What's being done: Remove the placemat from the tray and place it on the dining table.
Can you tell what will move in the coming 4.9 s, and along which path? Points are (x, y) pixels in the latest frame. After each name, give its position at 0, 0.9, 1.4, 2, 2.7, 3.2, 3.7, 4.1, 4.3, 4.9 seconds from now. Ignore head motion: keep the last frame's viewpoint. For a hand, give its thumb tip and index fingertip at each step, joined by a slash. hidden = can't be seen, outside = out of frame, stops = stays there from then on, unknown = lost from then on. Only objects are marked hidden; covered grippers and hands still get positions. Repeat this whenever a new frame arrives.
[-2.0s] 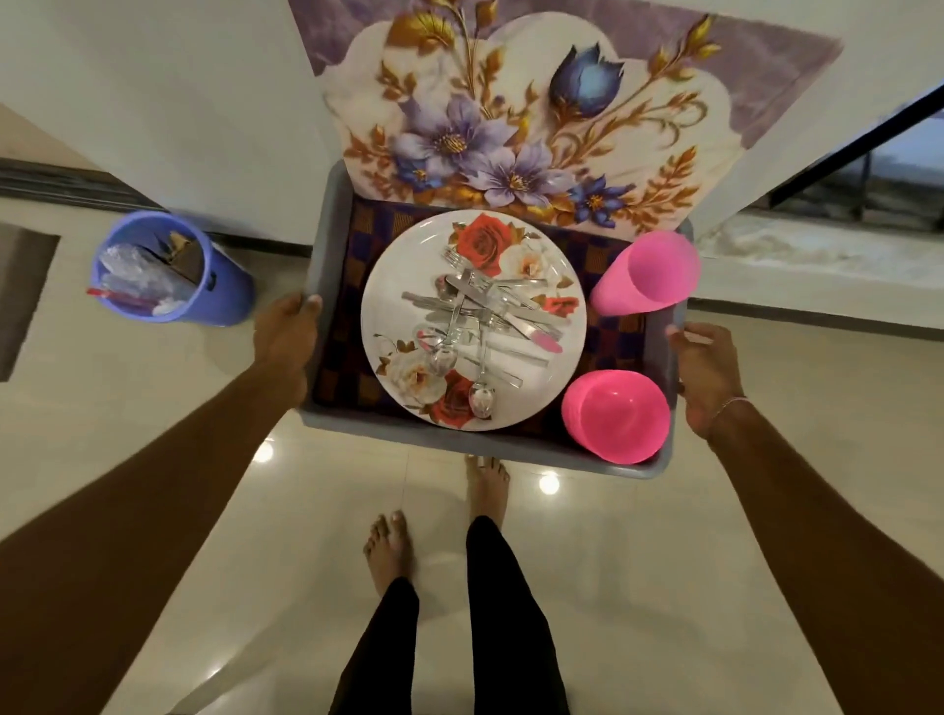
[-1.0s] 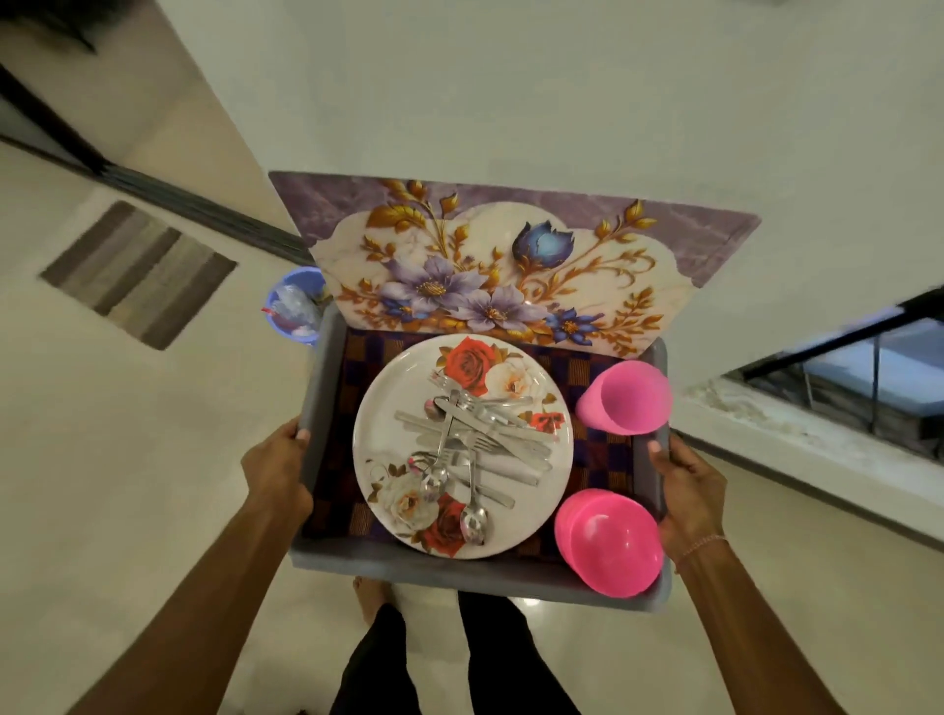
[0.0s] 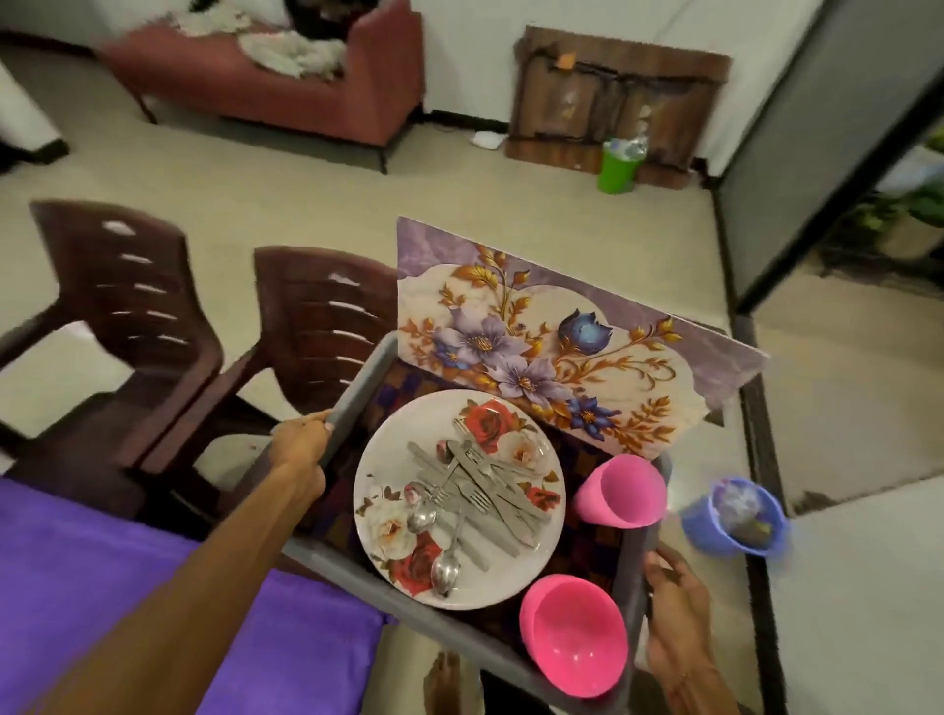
grey plastic tray with dishes: (479, 516) (304, 450) (297, 452) (299, 454) (303, 458) (297, 458) (305, 446) stops
floral placemat: (553, 342) (318, 312) (305, 326) (313, 344) (314, 345) (311, 348) (311, 348) (311, 350) (291, 328) (224, 477)
left hand: (327, 421)/(332, 406) (148, 408)/(151, 398) (166, 415)/(169, 408) (185, 423)/(184, 417) (192, 436)/(191, 422) (199, 446)/(182, 427) (250, 471)/(238, 448) (249, 468)/(239, 448) (226, 412)/(204, 395) (105, 466)/(92, 486)
right hand: (644, 562)/(641, 547) (420, 450)/(415, 451) (401, 451)/(395, 452) (397, 469)/(396, 470) (395, 478)/(400, 480) (393, 469)/(398, 471) (352, 346)/(373, 340) (333, 336)/(333, 326) (327, 296)/(313, 290) (168, 377)/(128, 389)

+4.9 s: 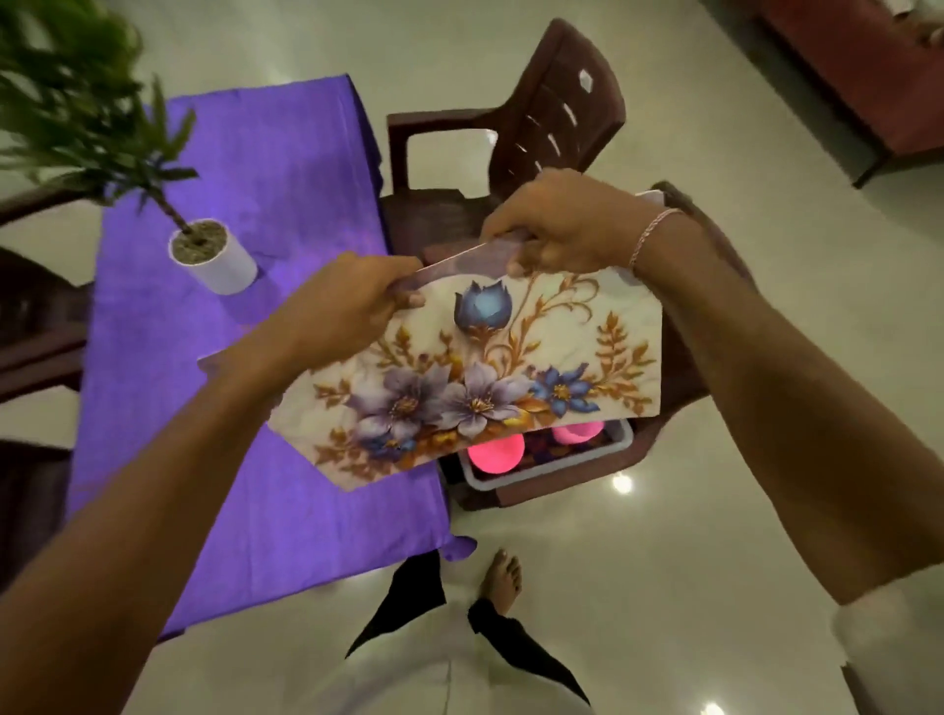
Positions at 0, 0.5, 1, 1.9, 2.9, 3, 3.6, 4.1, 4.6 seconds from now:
floral placemat: (465, 361) (298, 407) (332, 444) (353, 432) (353, 431) (353, 430) (354, 423) (352, 423) (352, 411)
left hand: (417, 291)/(398, 300) (186, 402)/(186, 412) (243, 455)/(234, 456) (263, 464)/(260, 455) (263, 464)/(263, 454) (267, 467)/(263, 452) (284, 445)/(266, 424) (289, 443)/(248, 421) (292, 432)/(255, 405)
right hand: (510, 266)/(480, 248) (389, 368)/(400, 371) (396, 431)/(392, 423) (408, 427)/(405, 421) (404, 426)/(409, 418) (406, 426)/(410, 417) (403, 413)/(412, 406) (405, 414)/(411, 406) (404, 402)/(410, 394)

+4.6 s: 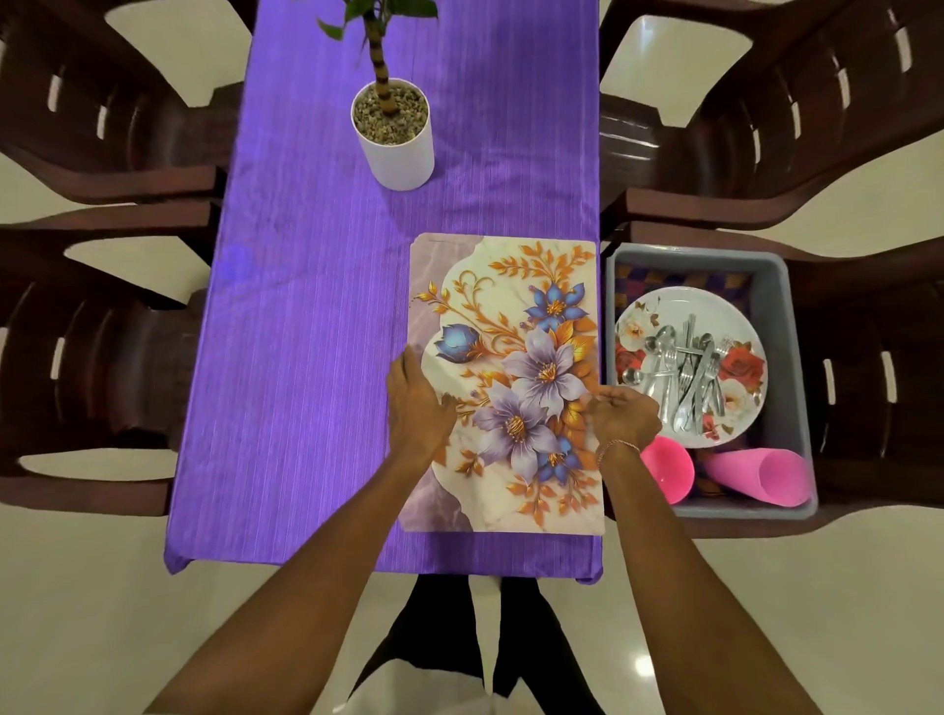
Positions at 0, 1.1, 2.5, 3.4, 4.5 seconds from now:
floral placemat: (504, 379) (502, 389) (554, 415) (456, 492) (8, 439)
floral placemat: hidden hidden (452, 369) (495, 392) (495, 392)
left hand: (449, 396)/(413, 350) (448, 420)/(409, 372) (443, 437)/(416, 381) (355, 504)/(359, 482) outside
right hand: (582, 398)/(593, 391) (584, 416)/(592, 406) (643, 441)/(648, 428) (548, 514)/(556, 481) (44, 314)/(35, 281)

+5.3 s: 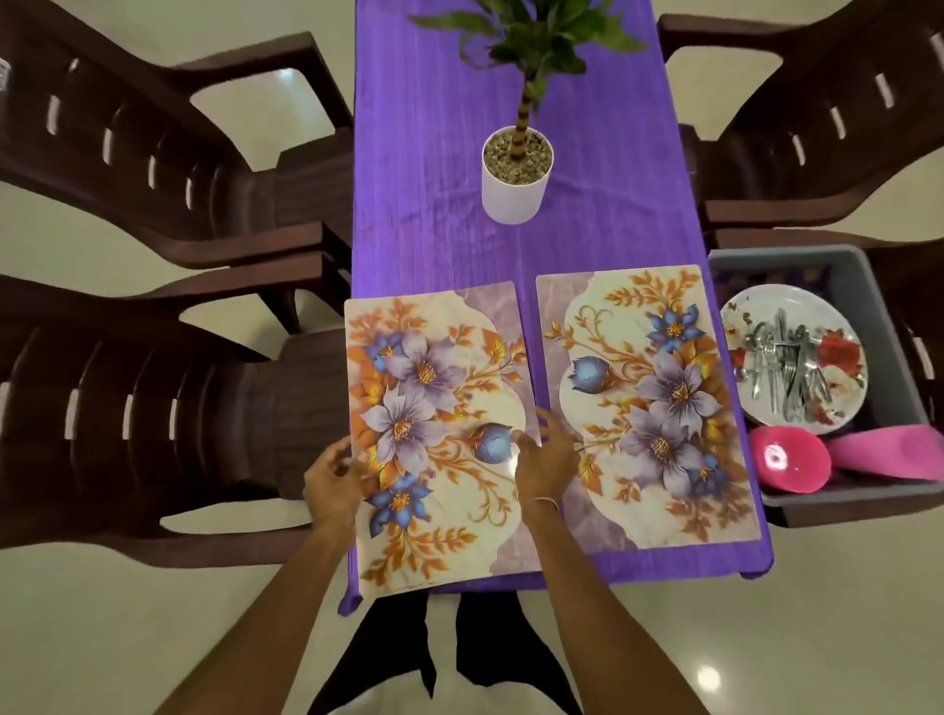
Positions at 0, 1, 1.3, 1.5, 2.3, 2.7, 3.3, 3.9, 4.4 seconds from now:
floral placemat: (443, 435) (441, 415) (441, 415) (437, 415) (436, 414) (437, 415) (439, 410) (274, 440) outside
left hand: (367, 462)/(361, 446) (363, 427)/(356, 424) (361, 426)/(360, 424) (360, 428)/(363, 428) (368, 427)/(354, 423) (368, 425)/(354, 422) (372, 416)/(351, 422) (178, 456)/(184, 441) outside
right hand: (514, 430)/(535, 416) (514, 423)/(538, 406) (507, 424)/(536, 407) (505, 423)/(532, 407) (503, 428)/(531, 406) (505, 430)/(531, 407) (506, 432)/(529, 408) (379, 474)/(407, 435) (88, 487)/(120, 429)

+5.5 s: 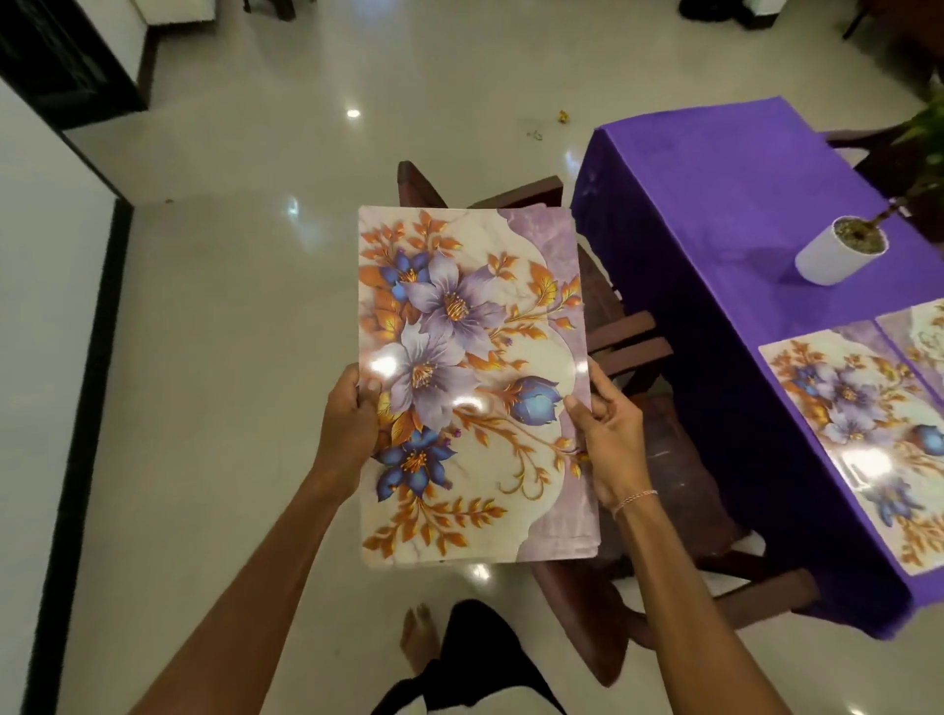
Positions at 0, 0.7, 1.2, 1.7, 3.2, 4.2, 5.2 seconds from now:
floral placemat: (475, 383) (468, 206) (496, 162) (478, 102) (691, 5) (690, 162) (692, 171)
left hand: (372, 378)/(388, 381) (401, 178)/(411, 182) (454, 124)/(461, 133) (461, 65)/(461, 74) outside (723, 141)/(726, 147) (722, 157)/(733, 161)
right hand: (567, 398)/(582, 360) (535, 217)/(549, 210) (543, 185)/(564, 185) (506, 129)/(525, 136) outside (638, 172)/(649, 183) (653, 175)/(650, 180)

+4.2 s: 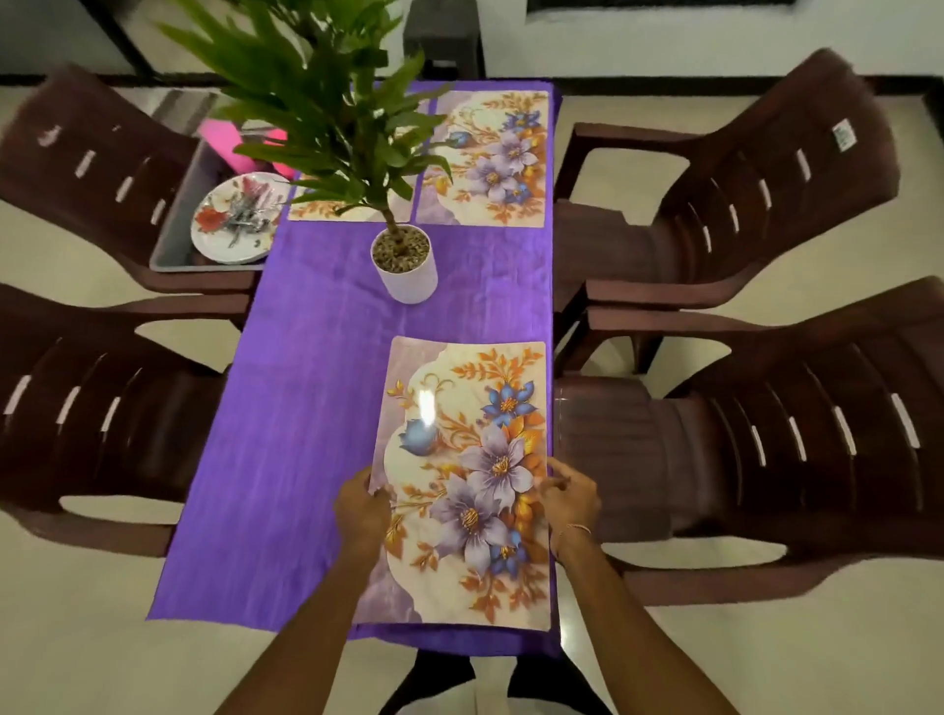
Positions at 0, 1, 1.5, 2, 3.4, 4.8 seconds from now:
floral placemat: (462, 475) (452, 472) (454, 471) (453, 474) (246, 485) (282, 463)
left hand: (385, 494)/(384, 484) (381, 488)/(365, 478) (382, 484)/(368, 479) (379, 484)/(365, 477) (192, 429)/(235, 398) (209, 459)/(214, 450)
right hand: (553, 487)/(545, 460) (525, 478)/(535, 471) (529, 477)/(540, 470) (527, 474)/(541, 471) (303, 431)/(296, 384) (355, 472)/(369, 464)

